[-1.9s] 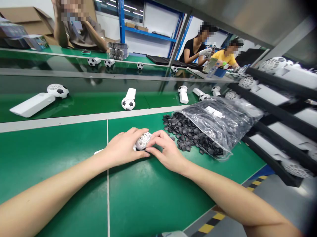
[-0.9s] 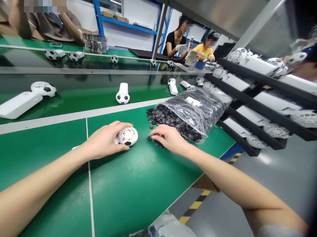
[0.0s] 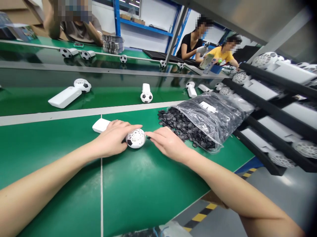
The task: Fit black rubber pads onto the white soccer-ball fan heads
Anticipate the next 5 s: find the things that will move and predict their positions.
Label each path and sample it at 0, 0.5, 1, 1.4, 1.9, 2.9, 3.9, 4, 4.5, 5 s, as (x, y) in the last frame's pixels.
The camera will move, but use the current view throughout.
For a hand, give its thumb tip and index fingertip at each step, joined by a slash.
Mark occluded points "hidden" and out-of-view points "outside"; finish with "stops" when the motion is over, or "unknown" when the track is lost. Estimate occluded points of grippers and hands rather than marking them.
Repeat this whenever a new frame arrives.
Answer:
white soccer-ball fan: (128, 136) (126, 134) (126, 135) (128, 132) (133, 131) (134, 128) (134, 127) (135, 129) (133, 126) (108, 88)
white soccer-ball fan: hidden hidden hidden hidden (42, 89) (42, 89) (42, 89) (42, 89) (42, 89) (66, 90)
black rubber pad: (149, 138) (140, 141) hidden hidden hidden hidden hidden hidden hidden hidden
left hand: (126, 141)/(142, 127) (144, 147)/(142, 129) (141, 148)/(142, 131) (141, 150)/(142, 130) (134, 150)/(144, 135) (139, 146)/(144, 137) (126, 142)/(134, 125) (128, 143)/(134, 127) (132, 138)/(133, 127) (99, 93)/(92, 89)
right hand: (152, 140)/(146, 136) (142, 142)/(140, 141) (150, 130)/(150, 127) (161, 131)/(159, 131) (156, 134)/(153, 134) (139, 144)/(143, 142) (148, 136)/(147, 138) (140, 138)/(139, 139) (133, 135)/(137, 133) (165, 144)/(161, 140)

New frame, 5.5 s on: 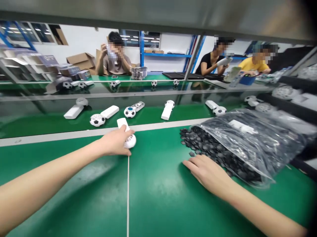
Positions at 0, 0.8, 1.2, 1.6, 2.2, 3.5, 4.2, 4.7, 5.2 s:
white soccer-ball fan: (127, 134) (170, 156) (167, 156) (166, 157) (170, 153) (162, 152) (161, 151) (165, 157) (170, 157)
black rubber pad: hidden (180, 166) (175, 158) (169, 162) (170, 162) hidden hidden hidden hidden
left hand: (131, 150)/(134, 133) (168, 165)/(166, 142) (166, 164)/(166, 143) (170, 165)/(167, 145) (170, 165)/(169, 148) (153, 156)/(171, 147) (172, 167)/(170, 147) (168, 167)/(169, 147) (168, 175)/(173, 158)
right hand: (191, 166)/(186, 165) (183, 166)/(179, 166) (179, 161)/(174, 158) (172, 162)/(172, 164) (173, 164)/(174, 153) (180, 160)/(174, 159) (171, 164)/(174, 163) (178, 157)/(180, 156) (193, 166)/(186, 164)

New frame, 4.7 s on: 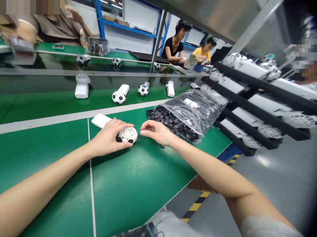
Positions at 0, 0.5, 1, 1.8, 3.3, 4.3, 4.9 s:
white soccer-ball fan: (120, 131) (125, 130) (125, 131) (128, 127) (131, 126) (120, 126) (117, 124)
left hand: (133, 143)/(134, 126) (133, 150)/(138, 135) (136, 152)/(140, 137) (135, 147)/(139, 138) (134, 146)/(138, 138) (115, 145)/(127, 132) (123, 139)/(125, 132)
right hand: (142, 133)/(144, 132) (156, 139)/(151, 139) (142, 141)/(138, 144) (135, 145)/(139, 142) (138, 138)/(143, 139) (135, 139)/(133, 140) (123, 137)/(127, 137)

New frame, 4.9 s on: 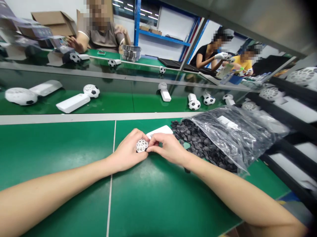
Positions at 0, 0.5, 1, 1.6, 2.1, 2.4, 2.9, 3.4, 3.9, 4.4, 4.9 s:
white soccer-ball fan: (150, 141) (127, 93) (133, 92) stops
white soccer-ball fan: (164, 92) (164, 92) (160, 93) outside outside outside outside outside hidden hidden hidden
white soccer-ball fan: (33, 93) (33, 93) (33, 93) (33, 93) (66, 95) (81, 96) (136, 161) (147, 153) (148, 150) (148, 150) (145, 147)
left hand: (147, 153)/(150, 146) (132, 105)/(129, 94) (144, 105)/(140, 101) outside/(3, 170) unknown
right hand: (147, 151)/(151, 152) (171, 94)/(175, 90) (163, 98)/(160, 97) (184, 153)/(184, 144) (188, 153)/(185, 151) (195, 154)/(191, 154) (186, 153)/(185, 154) (164, 159)/(160, 159) (156, 158)/(159, 158) (183, 143)/(179, 142) (183, 143)/(181, 142)

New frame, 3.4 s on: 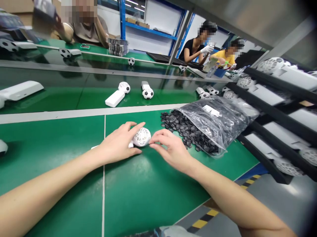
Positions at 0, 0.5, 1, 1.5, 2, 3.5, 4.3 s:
white soccer-ball fan: (136, 140) (137, 137) (136, 137) (133, 135) (133, 134) (135, 131) (138, 130)
left hand: (141, 149)/(143, 123) (144, 147)/(146, 129) (140, 145)/(142, 128) (129, 139)/(146, 128) (129, 138)/(147, 129) (146, 146)/(146, 131) (141, 151)/(149, 132)
right hand: (152, 144)/(149, 144) (145, 145)/(148, 144) (171, 131)/(168, 130) (171, 130)/(170, 130) (167, 134)/(166, 134) (145, 142)/(150, 134) (173, 129)/(169, 128)

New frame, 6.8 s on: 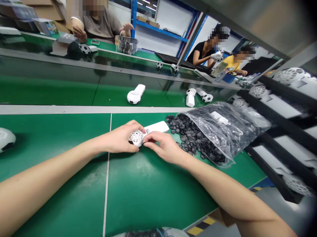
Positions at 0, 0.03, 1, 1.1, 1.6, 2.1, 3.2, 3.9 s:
white soccer-ball fan: (145, 134) (144, 134) (118, 90) (123, 88) (134, 93) stops
white soccer-ball fan: (136, 94) (136, 94) (136, 94) (136, 94) (164, 104) (163, 148) (171, 149) (164, 144)
left hand: (138, 148)/(146, 135) (138, 148)/(146, 135) (123, 95)/(117, 90) (133, 94)/(126, 87) (157, 118)/(155, 106) (162, 161)/(158, 136) (164, 158)/(160, 141) (146, 147)/(163, 137)
right hand: (146, 144)/(143, 145) (145, 144)/(143, 145) (179, 128)/(176, 128) (177, 129)/(173, 129) (175, 132)/(172, 134) (176, 143)/(169, 141) (162, 157)/(164, 141) (184, 146)/(183, 143)

